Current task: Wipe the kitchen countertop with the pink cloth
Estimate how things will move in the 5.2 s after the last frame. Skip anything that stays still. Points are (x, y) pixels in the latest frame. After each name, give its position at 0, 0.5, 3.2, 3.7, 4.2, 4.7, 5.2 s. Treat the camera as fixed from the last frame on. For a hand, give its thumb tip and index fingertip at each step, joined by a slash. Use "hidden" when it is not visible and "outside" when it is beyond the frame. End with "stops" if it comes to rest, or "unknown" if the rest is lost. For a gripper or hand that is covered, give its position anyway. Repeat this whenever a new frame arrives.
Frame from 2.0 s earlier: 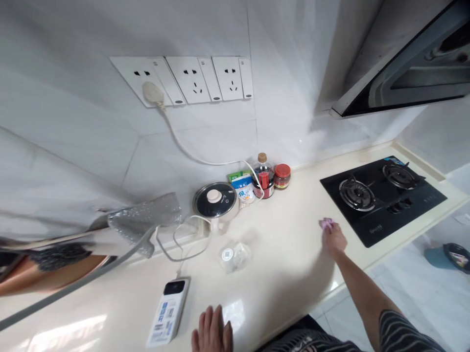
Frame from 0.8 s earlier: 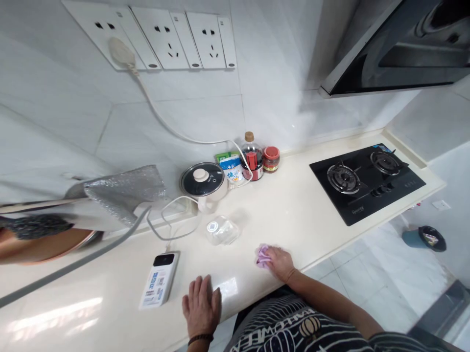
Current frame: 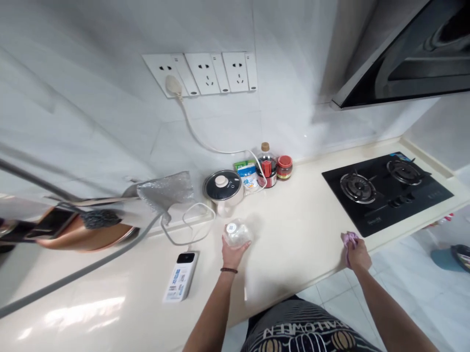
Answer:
pink cloth: (350, 241) (348, 240) (324, 187) (281, 212) (341, 212) (278, 244) (350, 234)
clear plastic bottle: (237, 235) (290, 224) (253, 210) stops
left hand: (247, 240)/(227, 228) (283, 234)/(284, 214) unknown
right hand: (350, 240)/(354, 239) (351, 240)/(353, 239) (322, 187)/(323, 184) (282, 217)/(279, 212) (342, 213)/(343, 208) (281, 248)/(277, 241) (349, 238)/(350, 231)

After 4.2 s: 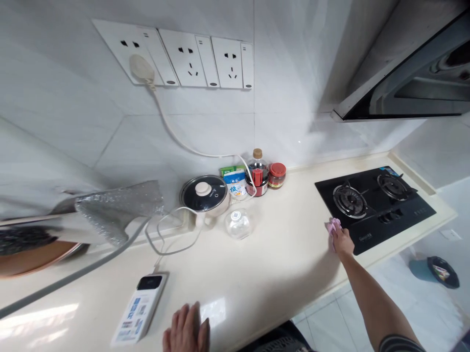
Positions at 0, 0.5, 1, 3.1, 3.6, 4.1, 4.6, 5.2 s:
pink cloth: (333, 228) (265, 263) (342, 253) (262, 241) (273, 239) (288, 243) (271, 244) (284, 216)
right hand: (334, 228)/(335, 222) (268, 268)/(264, 259) (341, 257)/(341, 249) (261, 246)/(263, 238) (274, 245)/(272, 237) (289, 245)/(286, 236) (269, 254)/(267, 245) (283, 218)/(286, 210)

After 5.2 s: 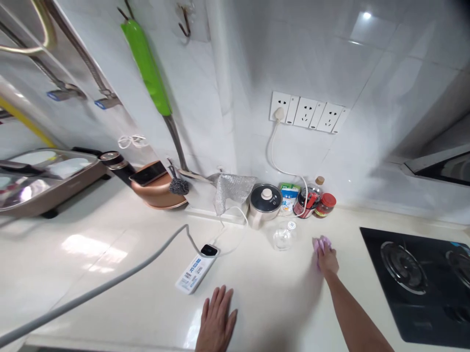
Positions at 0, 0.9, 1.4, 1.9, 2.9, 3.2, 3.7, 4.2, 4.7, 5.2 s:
pink cloth: (322, 246) (270, 285) (263, 282) (237, 279) (274, 268) (305, 275) (263, 232) (258, 250) (256, 262) (242, 242)
clear plastic bottle: (283, 236) (283, 236) (283, 236) (305, 235) (358, 281) stops
left hand: (230, 311)/(231, 291) (230, 310)/(232, 291) (257, 294)/(256, 274) (241, 284)/(247, 268) (277, 280)/(280, 266) (310, 285)/(314, 271) (266, 235)/(265, 225) (261, 259)/(262, 245) (258, 271)/(259, 255) (246, 249)/(244, 237)
right hand: (321, 248)/(324, 242) (269, 292)/(271, 275) (286, 259)/(306, 245) (298, 237)/(315, 229) (352, 284)/(374, 278) (351, 314)/(368, 307) (333, 335)/(339, 324) unknown

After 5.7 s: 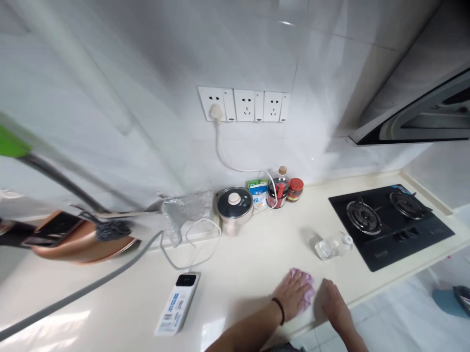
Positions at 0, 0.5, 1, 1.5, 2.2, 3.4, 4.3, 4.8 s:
pink cloth: (301, 286) (262, 225) (301, 248) (299, 228) (269, 238) (320, 295) (260, 315) (227, 264)
left hand: (304, 302)/(310, 283) (268, 232)/(268, 222) (304, 257)/(308, 246) (303, 236)/(305, 226) (274, 247)/(276, 236) (322, 303)/(330, 286) (263, 331)/(270, 310) (244, 283)/(240, 271)
right hand: (327, 307)/(325, 283) (328, 313)/(325, 285) (328, 315)/(325, 285) (328, 317)/(325, 285) (327, 313)/(325, 284) (338, 324)/(340, 305) (325, 324)/(321, 302) (327, 324)/(321, 303)

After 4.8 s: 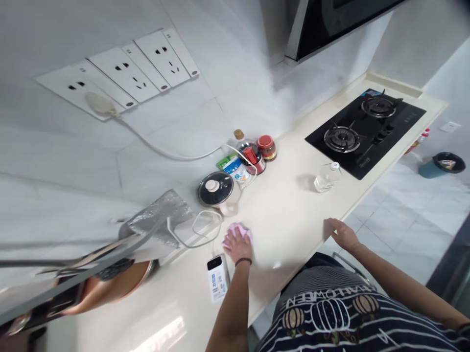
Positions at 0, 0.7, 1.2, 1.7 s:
pink cloth: (238, 236) (276, 245) (275, 230) (261, 252)
left hand: (259, 241)/(251, 235) (283, 251)/(280, 237) (285, 236)/(279, 225) (267, 254)/(260, 243)
right hand: (332, 232)/(324, 222) (331, 234)/(322, 220) (330, 217)/(339, 200) (316, 177)/(338, 169)

